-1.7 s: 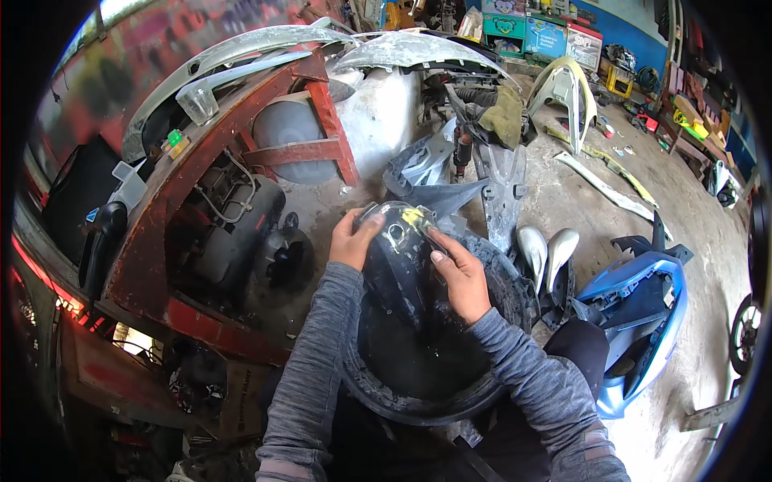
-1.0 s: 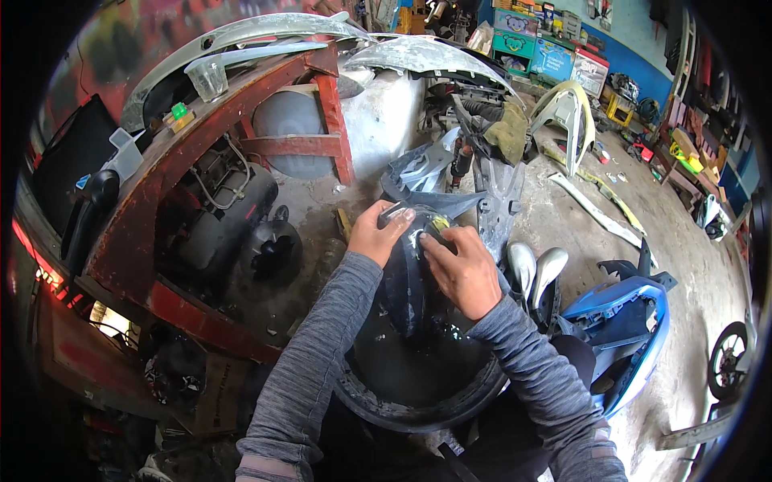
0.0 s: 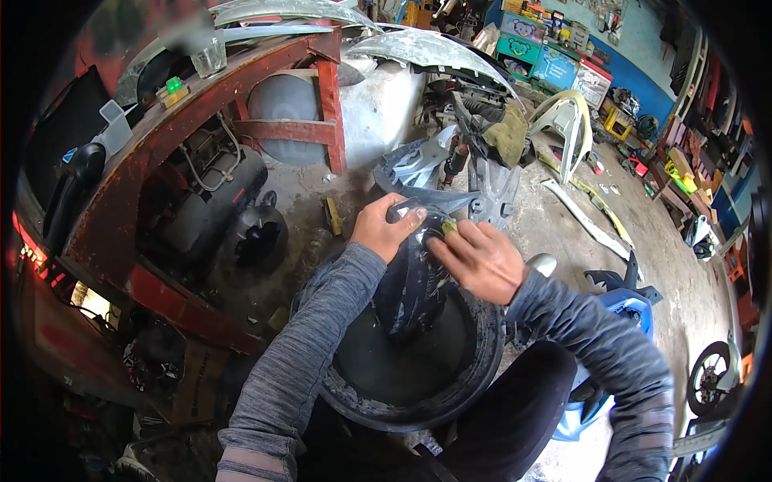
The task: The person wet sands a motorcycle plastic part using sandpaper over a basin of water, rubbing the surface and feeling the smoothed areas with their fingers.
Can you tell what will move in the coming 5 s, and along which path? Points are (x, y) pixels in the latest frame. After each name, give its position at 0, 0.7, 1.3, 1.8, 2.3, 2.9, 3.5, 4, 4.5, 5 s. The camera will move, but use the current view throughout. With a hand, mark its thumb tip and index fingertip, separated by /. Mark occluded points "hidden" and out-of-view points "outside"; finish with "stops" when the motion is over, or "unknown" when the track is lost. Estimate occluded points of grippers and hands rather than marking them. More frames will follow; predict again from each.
black plastic motorcycle part with yellow putty: (413, 271) (404, 267) (407, 267) (398, 259) (392, 259) (425, 250) (406, 263) (406, 259) (392, 259) (389, 265)
small piece of gray sandpaper: (434, 234) hidden hidden hidden (440, 281) (419, 244) (389, 193) (408, 195) (449, 248) (425, 241)
left hand: (424, 208)/(410, 210) (409, 202)/(394, 204) (421, 203)/(405, 208) (407, 224)/(387, 198) (377, 196)/(375, 189) (400, 177)/(397, 171) (396, 200)/(381, 192) (394, 185)/(391, 186) (366, 177)/(368, 184) (383, 197)/(366, 195)
right hand: (454, 259)/(441, 237) (448, 231)/(439, 235) (435, 242)/(430, 235) (443, 258)/(435, 260) (437, 278)/(435, 275) (467, 333)/(467, 330) (400, 187)/(383, 186) (420, 194)/(403, 182) (454, 245)/(442, 233) (427, 247)/(426, 235)

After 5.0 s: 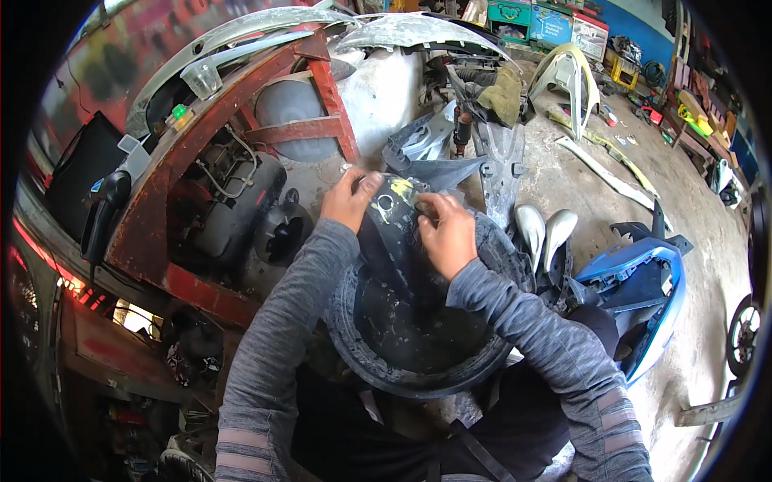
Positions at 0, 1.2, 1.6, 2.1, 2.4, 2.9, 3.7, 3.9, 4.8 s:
black plastic motorcycle part with yellow putty: (396, 235) (379, 264) (376, 267) (374, 265) (384, 266) (381, 265) (387, 260) stops
small piece of gray sandpaper: (423, 207) hidden (389, 257) (396, 261) (400, 264) (393, 263) (405, 251) (406, 250) (413, 246)
left hand: (377, 173)/(365, 175) (396, 288)/(371, 263) (391, 290)/(366, 265) (385, 293)/(365, 265) (392, 295)/(371, 265) (387, 292)/(370, 262) (393, 286)/(376, 258) (390, 285)/(373, 258) (391, 281)/(377, 258)
right hand: (426, 212)/(423, 201) (407, 265)/(396, 254) (409, 264)/(399, 252) (408, 265)/(400, 259) (419, 266)/(411, 259) (420, 263)/(411, 255) (419, 252)/(414, 246) (412, 260)/(406, 255) (417, 256)/(411, 247)

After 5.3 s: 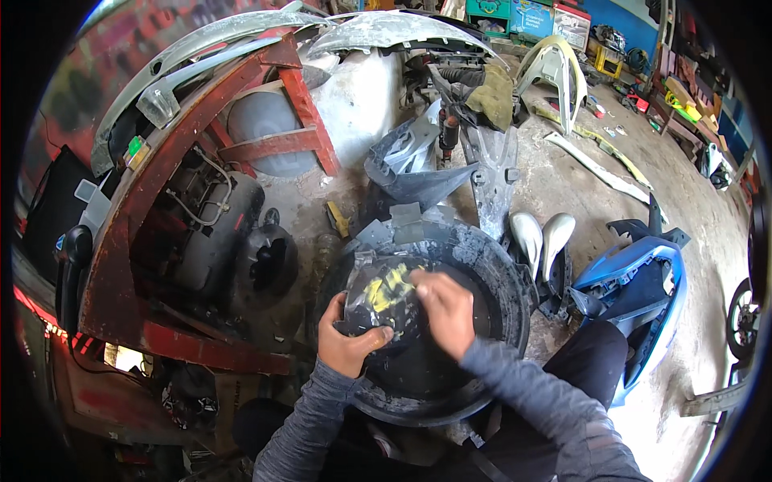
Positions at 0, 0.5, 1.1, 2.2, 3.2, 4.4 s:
small piece of gray sandpaper: (411, 278) (403, 283) (400, 296) (422, 283) (410, 293) (397, 302)
right hand: (417, 287)/(409, 280) (413, 293)/(405, 284) (419, 298)/(410, 288) (425, 296)/(418, 286) (431, 297)/(421, 285) (428, 307)/(411, 296)

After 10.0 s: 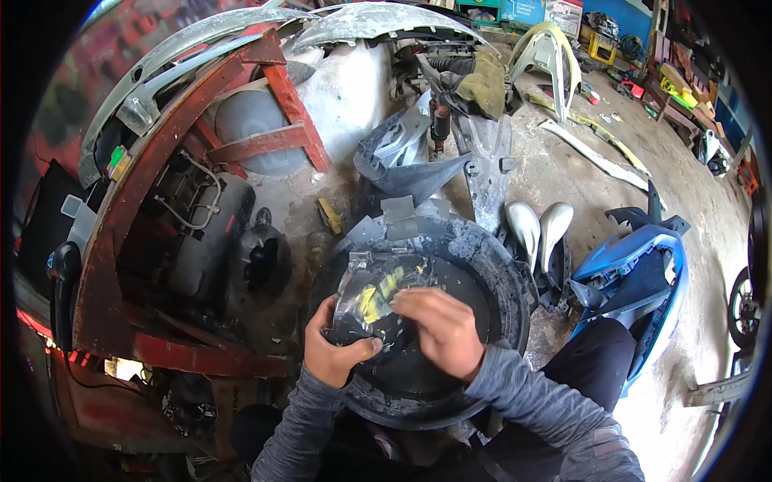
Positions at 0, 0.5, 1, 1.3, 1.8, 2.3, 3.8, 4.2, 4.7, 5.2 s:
small piece of gray sandpaper: hidden hidden hidden (417, 285) (422, 280) (417, 281) (401, 291) (421, 279) (424, 281) (426, 282)
right hand: (429, 305)/(412, 292) (428, 305)/(411, 293) (429, 304)/(411, 291) (430, 304)/(414, 292) (434, 295)/(418, 286) (428, 295)/(415, 286) (424, 298)/(407, 292) (432, 289)/(418, 283) (436, 296)/(418, 286) (440, 299)/(423, 287)

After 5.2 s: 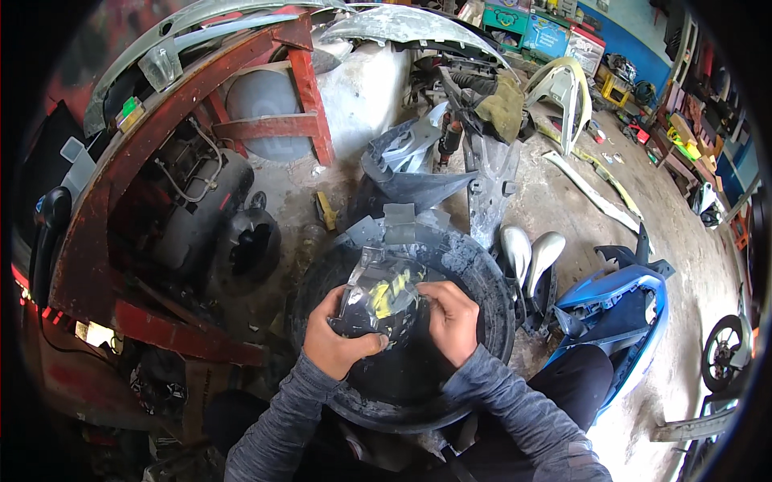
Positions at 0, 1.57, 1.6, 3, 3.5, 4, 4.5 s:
black plastic motorcycle part with yellow putty: (380, 296) (370, 297) (368, 300) (360, 283) (357, 285) (344, 293) (361, 297)
small piece of gray sandpaper: (420, 290) hidden hidden hidden (356, 248) (370, 283) (401, 284)
left hand: (379, 336)/(363, 291) (375, 332)/(357, 290) (375, 334)/(357, 292) (342, 292)/(341, 255) (348, 284)/(344, 253) (339, 312)/(332, 281) (350, 330)/(342, 287)
right hand: (431, 309)/(416, 295) (419, 300)/(409, 290) (418, 303)/(407, 294) (444, 318)/(443, 318) (367, 243)/(360, 234) (385, 292)/(375, 279) (408, 297)/(398, 283)

